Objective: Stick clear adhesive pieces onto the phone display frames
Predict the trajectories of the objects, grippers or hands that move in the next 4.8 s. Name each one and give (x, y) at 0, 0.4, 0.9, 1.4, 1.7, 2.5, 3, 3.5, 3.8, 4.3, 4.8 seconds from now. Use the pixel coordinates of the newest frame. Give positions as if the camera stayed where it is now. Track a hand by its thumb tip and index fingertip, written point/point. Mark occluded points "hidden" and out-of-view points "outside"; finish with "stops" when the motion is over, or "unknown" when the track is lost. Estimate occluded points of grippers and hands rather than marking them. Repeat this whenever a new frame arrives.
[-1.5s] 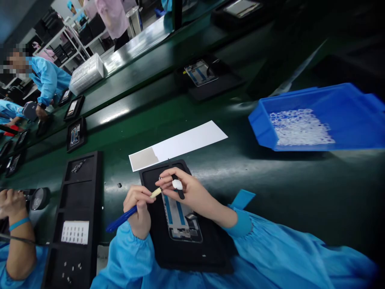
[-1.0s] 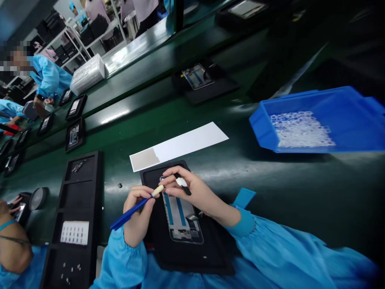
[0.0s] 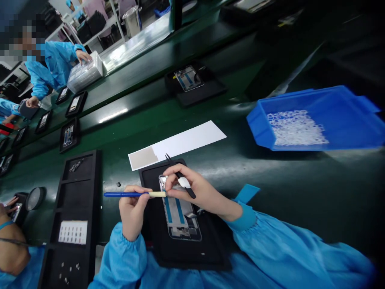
blue pen tool with cream tip: (135, 194) (134, 197) (128, 190) (141, 191) (144, 191) (156, 181) (160, 182) (161, 179) (136, 184) (176, 195) (162, 172)
black tweezers with white wrap: (182, 180) (181, 181) (256, 158) (320, 140) (187, 168) (181, 174) (181, 174) (181, 175) (181, 176) (201, 158) (172, 142)
left hand: (146, 191)/(143, 192) (147, 192)/(144, 194) (136, 185)/(134, 187) (154, 185)/(152, 186) (158, 185)/(152, 183) (169, 179)/(164, 175) (171, 179)/(169, 176) (171, 178)/(170, 177) (142, 178)/(148, 178) (162, 187)/(169, 180) (155, 173)/(158, 160)
right hand: (166, 191)/(165, 176) (167, 191)/(164, 177) (228, 155)/(232, 141) (274, 142)/(265, 136) (189, 171)/(178, 169) (183, 176)/(174, 177) (183, 176)/(175, 176) (182, 177)/(174, 177) (181, 176)/(174, 178) (190, 154)/(178, 151) (162, 144)/(164, 149)

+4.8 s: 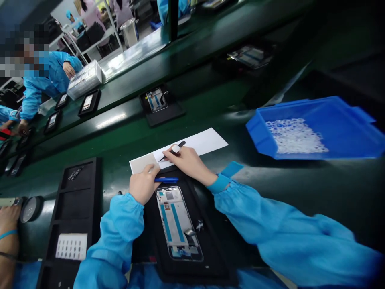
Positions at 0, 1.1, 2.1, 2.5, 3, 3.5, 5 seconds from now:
blue pen tool with cream tip: (164, 180) (162, 176) (168, 178) (173, 181) (157, 179) (158, 267) (143, 201)
black tweezers with white wrap: (174, 150) (197, 182) (196, 182) (195, 185) (206, 184) (215, 187) (216, 165)
black tray with phone display frame: (179, 225) (179, 225) (179, 225) (179, 225) (179, 225) (182, 230) (85, 140)
black tray with phone display frame: (159, 104) (159, 104) (159, 104) (159, 104) (159, 104) (159, 104) (159, 147)
left hand: (157, 181)/(159, 167) (168, 181)/(168, 186) (169, 187)/(169, 188) (169, 185)/(168, 186) (162, 185)/(161, 181) (164, 257)/(145, 221) (138, 190)/(142, 184)
right hand: (164, 152)/(165, 157) (179, 180)/(185, 188) (180, 181)/(185, 189) (180, 183)/(186, 190) (187, 179)/(193, 187) (198, 179)/(197, 183) (209, 153)/(201, 146)

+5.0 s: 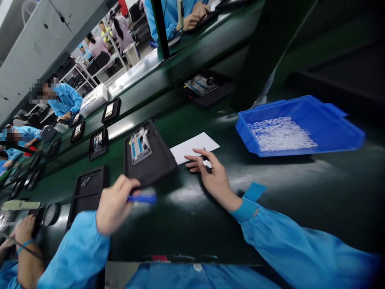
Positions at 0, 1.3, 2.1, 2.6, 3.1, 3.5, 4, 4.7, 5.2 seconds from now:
blue pen tool with cream tip: (140, 198) (123, 198) (128, 196) (150, 209) (136, 227) (134, 214) (133, 200) (148, 219) (136, 200)
black tweezers with white wrap: (205, 166) (185, 170) (174, 190) (180, 186) (179, 190) (178, 194) (179, 188) stops
black tray with phone display frame: (146, 153) (185, 221) (181, 221) stops
left hand: (135, 189)/(139, 185) (125, 198)/(124, 196) (147, 190)/(143, 185) (157, 195)/(152, 181) (146, 213)/(158, 213) (140, 199)/(153, 208) (145, 193)/(143, 194) (160, 201)/(159, 201) (149, 194)/(146, 196)
right hand: (196, 156)/(192, 150) (178, 172)/(171, 165) (159, 193)/(157, 185) (162, 190)/(162, 183) (162, 191)/(161, 185) (162, 193)/(160, 186) (161, 190)/(161, 182) (165, 188)/(166, 180) (166, 189)/(165, 180)

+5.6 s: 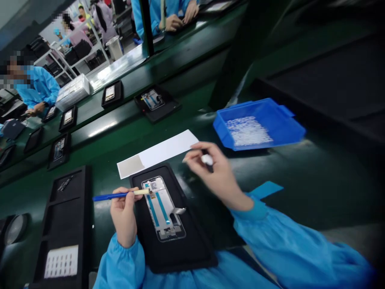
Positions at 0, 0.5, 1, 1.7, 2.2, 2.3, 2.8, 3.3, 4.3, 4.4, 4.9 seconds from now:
blue pen tool with cream tip: (122, 195) (126, 194) (138, 183) (141, 182) (147, 184) (144, 183) (159, 197) (161, 194) (151, 178) (151, 178) (146, 178)
black tweezers with white wrap: (206, 159) (212, 158) (168, 178) (169, 178) (169, 179) (169, 179) (170, 177) (175, 156) (156, 156) (155, 156) (168, 150)
left hand: (131, 190)/(126, 191) (139, 189)/(136, 187) (147, 182)/(144, 178) (151, 181)/(150, 177) (156, 181)/(156, 178) (153, 181)/(153, 179) (147, 191)/(153, 183) (149, 187)/(152, 178) (145, 180)/(145, 169) (145, 180)/(145, 169) (141, 180)/(144, 168)
right hand: (187, 159)/(192, 148) (200, 152)/(194, 146) (168, 180)/(157, 176) (165, 179)/(158, 176) (166, 179)/(158, 178) (165, 179)/(158, 177) (165, 174)/(157, 174) (162, 154)/(162, 156) (148, 158)/(152, 160) (148, 159)/(152, 160) (154, 150)/(161, 156)

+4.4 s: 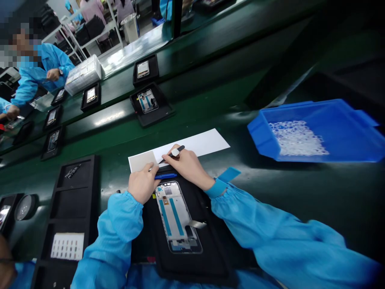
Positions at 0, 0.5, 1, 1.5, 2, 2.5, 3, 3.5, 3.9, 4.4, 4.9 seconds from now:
blue pen tool with cream tip: (164, 177) (159, 176) (164, 173) (165, 174) (167, 175) (171, 175) (149, 181) (151, 261) (74, 158) (126, 140) (128, 137)
black tweezers with white wrap: (173, 153) (192, 149) (194, 174) (193, 174) (193, 175) (192, 178) (207, 175) (214, 174) (204, 174) (199, 172) (194, 172)
black tray with phone display frame: (182, 223) (182, 223) (182, 223) (182, 223) (182, 223) (182, 223) (182, 223) (181, 225) (96, 143) (74, 137) (74, 137)
black tray with phone display frame: (150, 104) (150, 104) (150, 104) (150, 104) (150, 104) (150, 104) (150, 104) (150, 104) (150, 104) (118, 116) (124, 124)
left hand: (157, 178)/(158, 166) (153, 177)/(158, 165) (167, 180)/(167, 183) (166, 180)/(166, 184) (167, 182)/(167, 184) (167, 181)/(166, 184) (155, 184)/(156, 180) (162, 254)/(143, 218) (85, 157)/(82, 153) (121, 145)/(121, 135) (123, 141)/(123, 137)
right hand: (164, 156)/(169, 158) (175, 148)/(181, 154) (178, 175)/(183, 181) (178, 175)/(183, 182) (178, 175)/(184, 183) (177, 178)/(184, 185) (187, 172)/(193, 177) (199, 167)/(199, 169) (187, 169)/(185, 167) (184, 166)/(175, 162) (186, 167)/(176, 159)

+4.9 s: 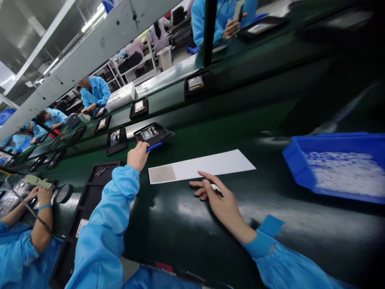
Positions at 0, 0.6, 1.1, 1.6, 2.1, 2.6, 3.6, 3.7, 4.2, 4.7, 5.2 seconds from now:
blue pen tool with cream tip: (153, 148) (176, 200) (213, 284) (133, 195) (135, 197) (141, 194) (150, 207) (153, 208) (155, 200) (158, 193) (158, 193)
black tweezers with white wrap: (213, 187) (227, 181) (220, 187) (215, 190) (213, 190) (202, 196) (204, 199) (203, 201) (204, 197) stops
black tray with phone display frame: (152, 135) (202, 225) (199, 235) (198, 241) (200, 236) stops
left hand: (148, 150)/(149, 147) outside (200, 265)/(203, 251) (135, 196)/(135, 192) (133, 197)/(136, 193) (160, 194)/(160, 194) (150, 202)/(167, 209) (157, 201)/(171, 209) (169, 198)/(165, 199) (166, 194)/(156, 189) (165, 194)/(156, 189)
right hand: (203, 179)/(196, 173) (210, 178)/(213, 166) (206, 186)/(204, 175) (202, 187)/(199, 179) (199, 187)/(198, 179) (184, 194)/(183, 186) (184, 198)/(185, 190) (184, 199)/(184, 191) (186, 196)/(185, 187) (186, 200)/(185, 188) (188, 199)/(184, 186)

